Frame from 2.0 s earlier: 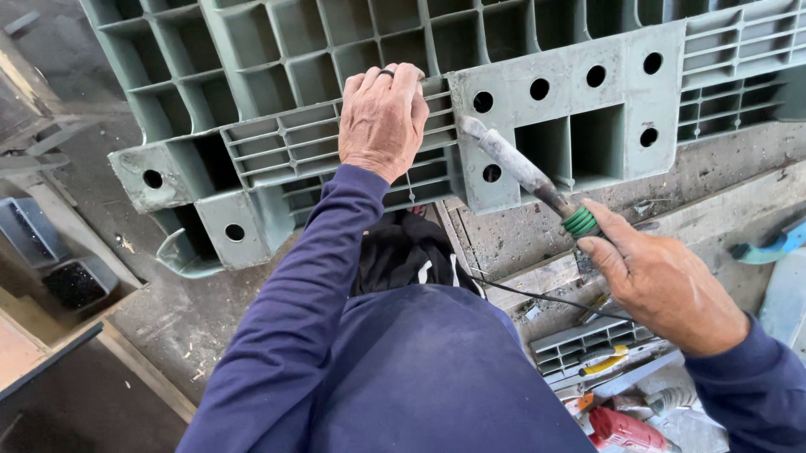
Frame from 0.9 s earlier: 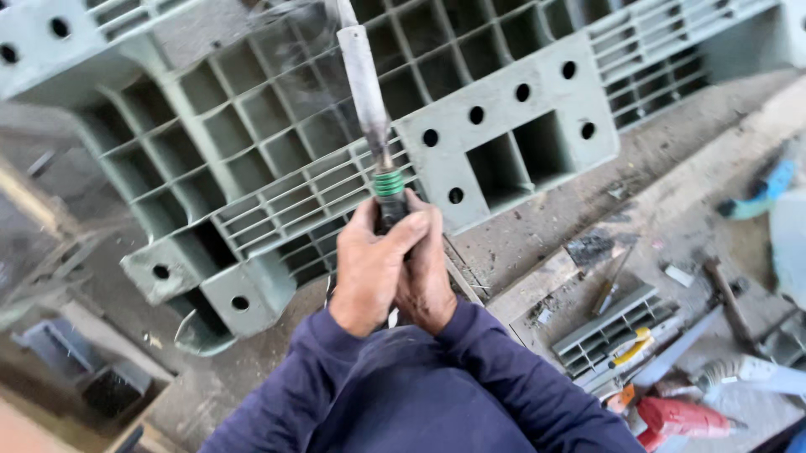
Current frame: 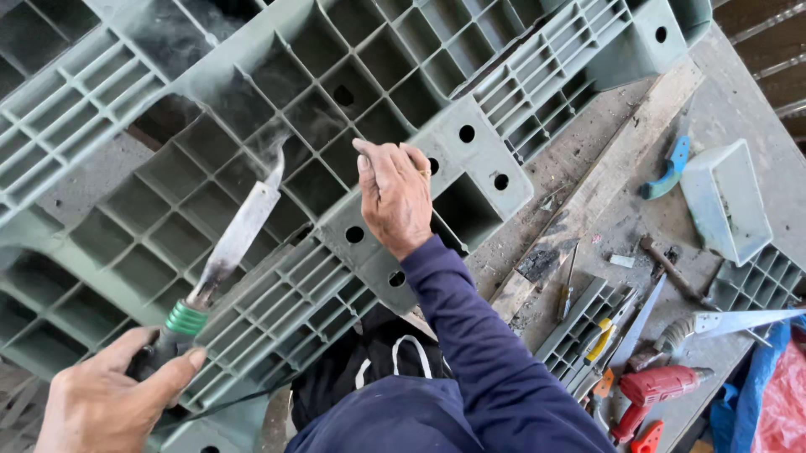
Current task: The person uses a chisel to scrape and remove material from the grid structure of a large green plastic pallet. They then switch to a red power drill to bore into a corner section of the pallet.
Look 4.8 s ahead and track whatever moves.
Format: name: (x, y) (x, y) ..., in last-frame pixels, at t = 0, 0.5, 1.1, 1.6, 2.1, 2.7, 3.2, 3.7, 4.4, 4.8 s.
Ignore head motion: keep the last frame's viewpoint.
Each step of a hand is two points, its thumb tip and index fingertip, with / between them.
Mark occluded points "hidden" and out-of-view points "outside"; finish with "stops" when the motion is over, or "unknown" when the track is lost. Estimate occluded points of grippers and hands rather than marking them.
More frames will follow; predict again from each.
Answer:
chisel-tipped hot iron with green collar: (199, 302) (178, 300) (217, 299) (204, 319) (206, 315) (207, 319) (217, 324) (221, 282) (216, 260) (225, 260)
left hand: (190, 369)/(190, 347) (106, 375)/(148, 347) (124, 358)/(174, 332) (138, 370)/(118, 379) (149, 360)/(115, 366) (150, 365)/(108, 370) (142, 392)/(118, 380) (150, 348)/(189, 337) (175, 331)/(158, 334) (164, 344)/(167, 340)
right hand: (362, 156)/(356, 140) (380, 167)/(373, 157) (387, 178)/(379, 167) (385, 179)/(375, 166) (382, 177)/(373, 164) (383, 177)/(374, 166) (369, 188)/(364, 177) (357, 221)/(348, 208) stops

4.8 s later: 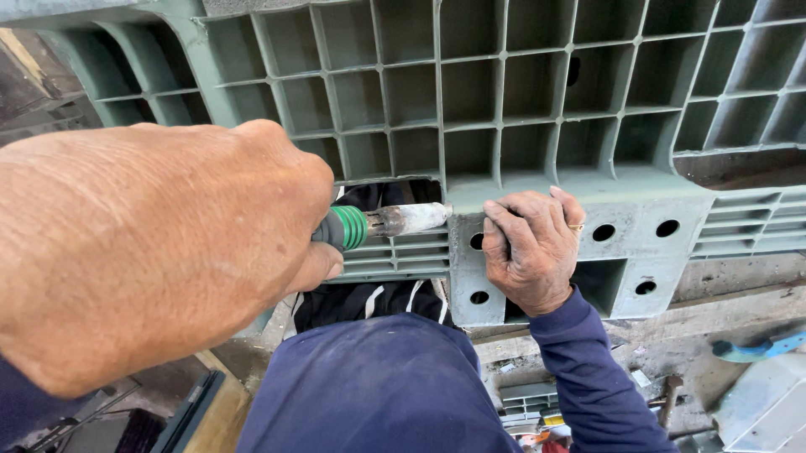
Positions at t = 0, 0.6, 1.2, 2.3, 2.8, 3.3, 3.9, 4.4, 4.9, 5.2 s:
chisel-tipped hot iron with green collar: (373, 224) (366, 222) (372, 224) (365, 260) (361, 318) (378, 301) (422, 289) (318, 302) (316, 318) (395, 338)
left hand: (282, 290)/(275, 266) (304, 278)/(262, 259) (198, 274)/(282, 263) (316, 323)/(242, 326) (306, 371)/(302, 313) (351, 353)/(336, 301) (345, 376)/(340, 336) (111, 201)/(143, 171) (197, 199)/(239, 196) (251, 219)/(304, 228)
right hand: (491, 219)/(488, 205) (492, 219)/(489, 205) (492, 219)/(490, 206) (506, 212)/(507, 203) (546, 231)/(546, 220) (433, 357)/(429, 342) (385, 317)/(387, 286) (283, 329)/(299, 315) (277, 340)/(293, 326) (351, 348)/(371, 340)

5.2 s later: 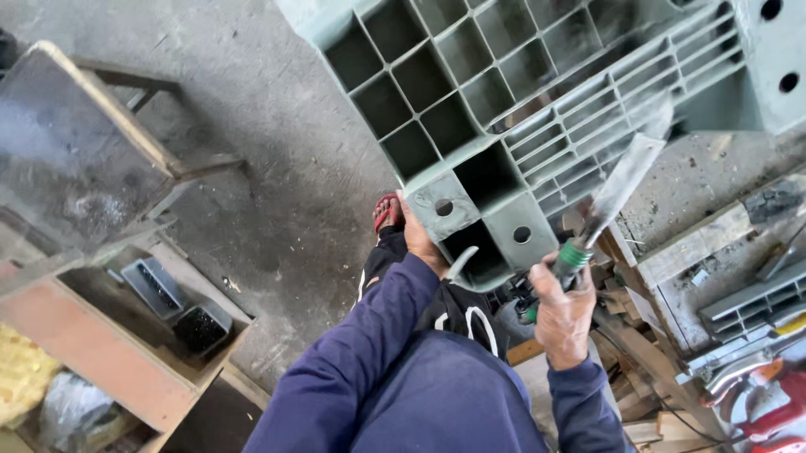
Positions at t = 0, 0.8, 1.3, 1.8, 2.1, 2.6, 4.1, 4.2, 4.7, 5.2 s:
chisel-tipped hot iron with green collar: (582, 243) (488, 315) (435, 321) (441, 311) (431, 312) (361, 282) (374, 273) (380, 274) (396, 286) (395, 285)
left hand: (394, 177)/(445, 172) (438, 174)/(444, 155) (539, 136)/(548, 125) (516, 134)/(520, 131) (512, 134)/(515, 130) (574, 186)/(607, 166) (573, 215)/(597, 185) stops
right hand: (536, 273)/(551, 262) (458, 342)/(486, 330) (407, 353)/(409, 330) (417, 361)/(429, 333) (402, 359)/(438, 334) (309, 308)/(358, 306) (321, 292)/(376, 298) (324, 291)/(381, 298) (343, 306)/(403, 310) (341, 301)/(404, 310)

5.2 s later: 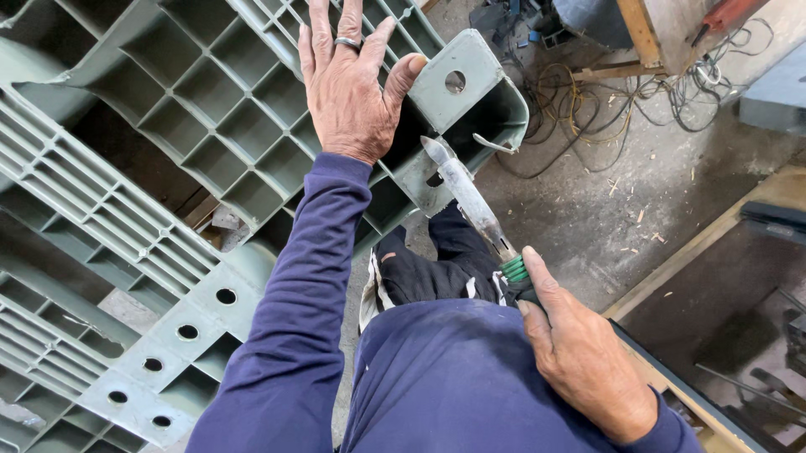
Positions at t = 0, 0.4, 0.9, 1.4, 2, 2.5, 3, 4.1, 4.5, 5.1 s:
chisel-tipped hot iron with green collar: (506, 253) (505, 255) (491, 275) (499, 250) (582, 237) (546, 229) (557, 191) (592, 133) (585, 130) (588, 120)
left hand: (423, 62)/(384, 19) (421, 60)/(383, 20) (418, 60)/(381, 22) (410, 54)/(376, 19) (487, 153)/(471, 129) (495, 173)/(479, 168) (512, 150)/(492, 149) (479, 171)/(474, 156) (477, 166)/(466, 161) (512, 166)/(487, 144)
right hand: (520, 310)/(533, 244) (521, 311)/(531, 246) (507, 329)/(513, 262) (523, 306)/(526, 246) (572, 293)/(585, 253) (547, 280)/(554, 243) (566, 243)/(568, 204) (617, 189)/(611, 143) (613, 186)/(606, 137) (609, 173)/(607, 124)

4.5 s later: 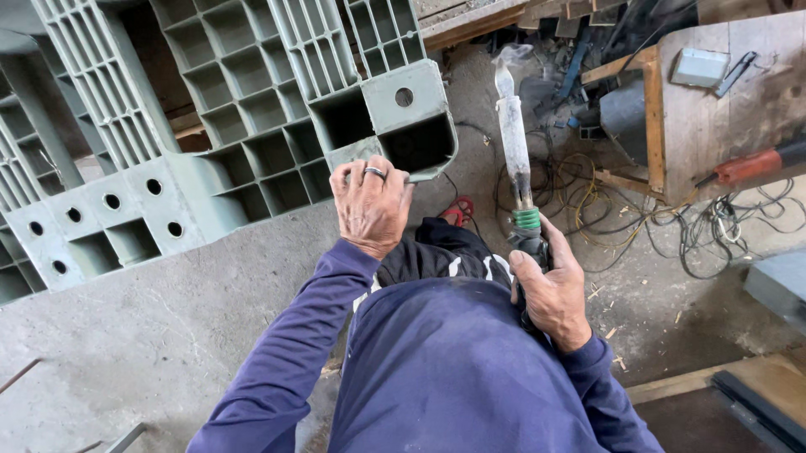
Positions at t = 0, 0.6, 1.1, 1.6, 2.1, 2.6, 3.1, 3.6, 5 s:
chisel-tipped hot iron with green collar: (524, 203) (531, 196) (549, 48) outside outside outside outside outside outside
left hand: (412, 187)/(402, 178) (428, 195)/(413, 166) (535, 86)/(548, 92) outside outside outside outside outside outside
right hand: (514, 255)/(532, 214) (517, 243)/(537, 203) (540, 89)/(559, 50) outside outside outside outside outside outside

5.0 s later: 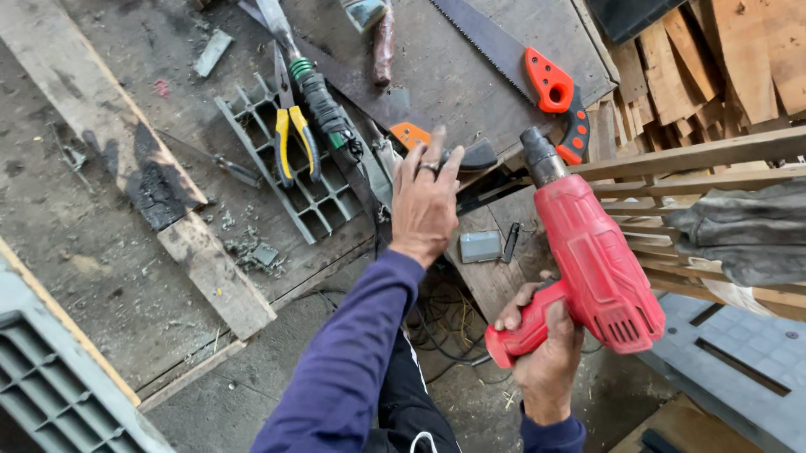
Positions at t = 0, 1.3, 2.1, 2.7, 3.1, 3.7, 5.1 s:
red drill-shaped heat gun: (592, 258) outside outside outside outside outside outside
left hand: (457, 176)/(458, 141) outside outside outside outside outside outside
right hand: (560, 307)/(545, 279) outside outside outside outside outside outside

